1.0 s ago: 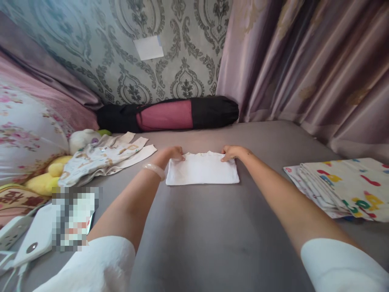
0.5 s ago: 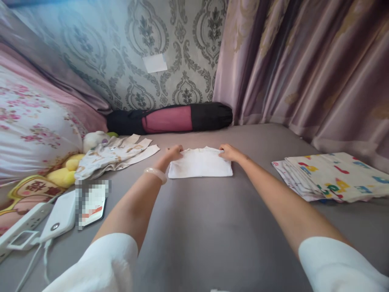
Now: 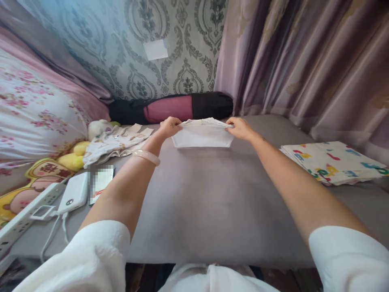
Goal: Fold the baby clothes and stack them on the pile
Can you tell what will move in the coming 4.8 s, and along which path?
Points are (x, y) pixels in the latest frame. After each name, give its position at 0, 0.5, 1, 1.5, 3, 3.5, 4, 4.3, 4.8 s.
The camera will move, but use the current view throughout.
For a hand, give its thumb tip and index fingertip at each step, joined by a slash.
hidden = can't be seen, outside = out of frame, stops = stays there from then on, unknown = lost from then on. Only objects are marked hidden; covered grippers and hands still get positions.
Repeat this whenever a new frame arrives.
plain white baby shirt: (203, 134) (206, 144) (203, 159) stops
right hand: (227, 130)/(225, 127) (231, 144)/(227, 144) (231, 165)/(222, 160) (212, 168)/(209, 168) (205, 155)/(203, 147) (206, 155)/(206, 148) (209, 155)/(211, 148) unknown

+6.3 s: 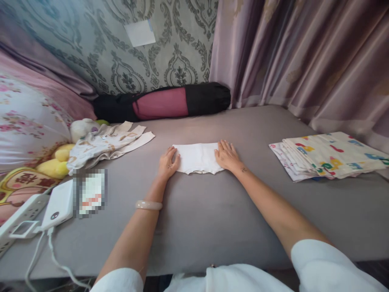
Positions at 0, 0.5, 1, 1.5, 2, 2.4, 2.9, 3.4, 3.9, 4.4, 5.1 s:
left hand: (178, 155)/(178, 150) (182, 158)/(182, 154) (183, 159)/(183, 155) (183, 159)/(184, 155) (182, 158)/(183, 156) (169, 155)/(173, 149) (164, 156)/(167, 148) (162, 155)/(165, 149) (158, 154)/(162, 149) (171, 154)/(173, 152) (181, 160)/(182, 155)
right hand: (215, 150)/(218, 143) (205, 153)/(207, 146) (197, 152)/(200, 144) (192, 152)/(194, 144) (188, 154)/(191, 146) (182, 155)/(186, 146) (179, 155)/(182, 146) (176, 155)/(180, 147) (170, 155)/(173, 146) (179, 153)/(183, 144) (190, 151)/(192, 143)

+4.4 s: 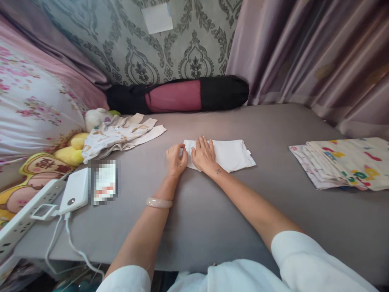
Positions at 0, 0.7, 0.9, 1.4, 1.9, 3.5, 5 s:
plain white baby shirt: (219, 154) (219, 154) (219, 154) (219, 154) (219, 154) (241, 157) (363, 158)
left hand: (184, 150)/(185, 148) (194, 156)/(195, 152) (194, 156)/(195, 152) (196, 157)/(197, 150) (198, 157)/(198, 151) unknown
right hand: (192, 149)/(196, 140) (204, 148)/(206, 140) (204, 149)/(207, 141) (214, 149)/(217, 142) (218, 150)/(221, 142) (253, 148)/(253, 152) outside

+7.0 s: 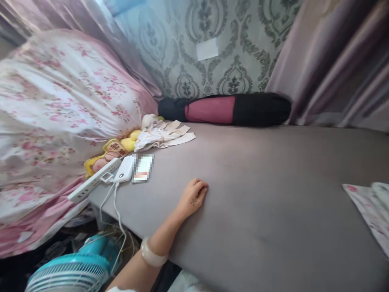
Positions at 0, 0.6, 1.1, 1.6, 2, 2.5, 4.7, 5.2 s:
lion-print long-sleeve baby shirt: (157, 135) (157, 135) (157, 135) (155, 135) (155, 135) (154, 126) (242, 174) (231, 175)
left hand: (206, 189)/(210, 188) (193, 179)/(198, 181) (158, 155)/(160, 154) (144, 148)/(141, 144) (142, 145)/(140, 143) (144, 120)/(143, 125) (218, 169)/(223, 160) (221, 158)/(221, 163)

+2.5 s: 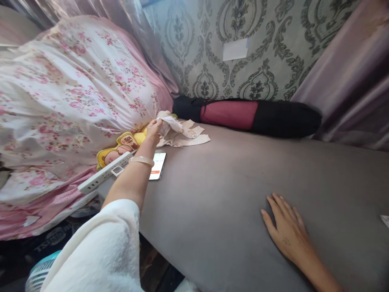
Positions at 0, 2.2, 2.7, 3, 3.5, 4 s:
lion-print long-sleeve baby shirt: (171, 124) (270, 191) (253, 188) (250, 183) (257, 181) (269, 185)
left hand: (163, 117)/(161, 121) (245, 181)/(250, 172) (246, 169)/(244, 173) (235, 161)/(235, 161) (237, 176)/(236, 175) (237, 167)/(235, 166)

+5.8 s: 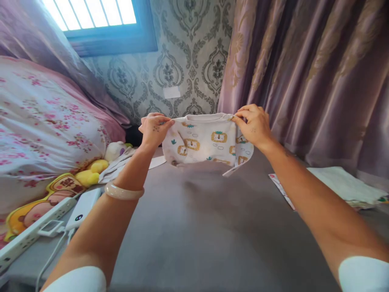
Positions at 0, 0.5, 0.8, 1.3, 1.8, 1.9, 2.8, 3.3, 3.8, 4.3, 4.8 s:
lion-print long-sleeve baby shirt: (204, 143) (214, 178) (214, 170) (210, 156) (208, 153) (209, 154) (207, 198) (208, 201) (206, 193) stops
right hand: (231, 116)/(232, 120) (235, 133)/(236, 136) (238, 137)/(236, 139) (234, 126)/(234, 130) (235, 130)/(235, 129) (236, 133)/(236, 130) (221, 164)/(221, 164) (219, 168)/(219, 169) (217, 164)/(217, 165) (231, 167)/(232, 173) (238, 168)/(237, 170)

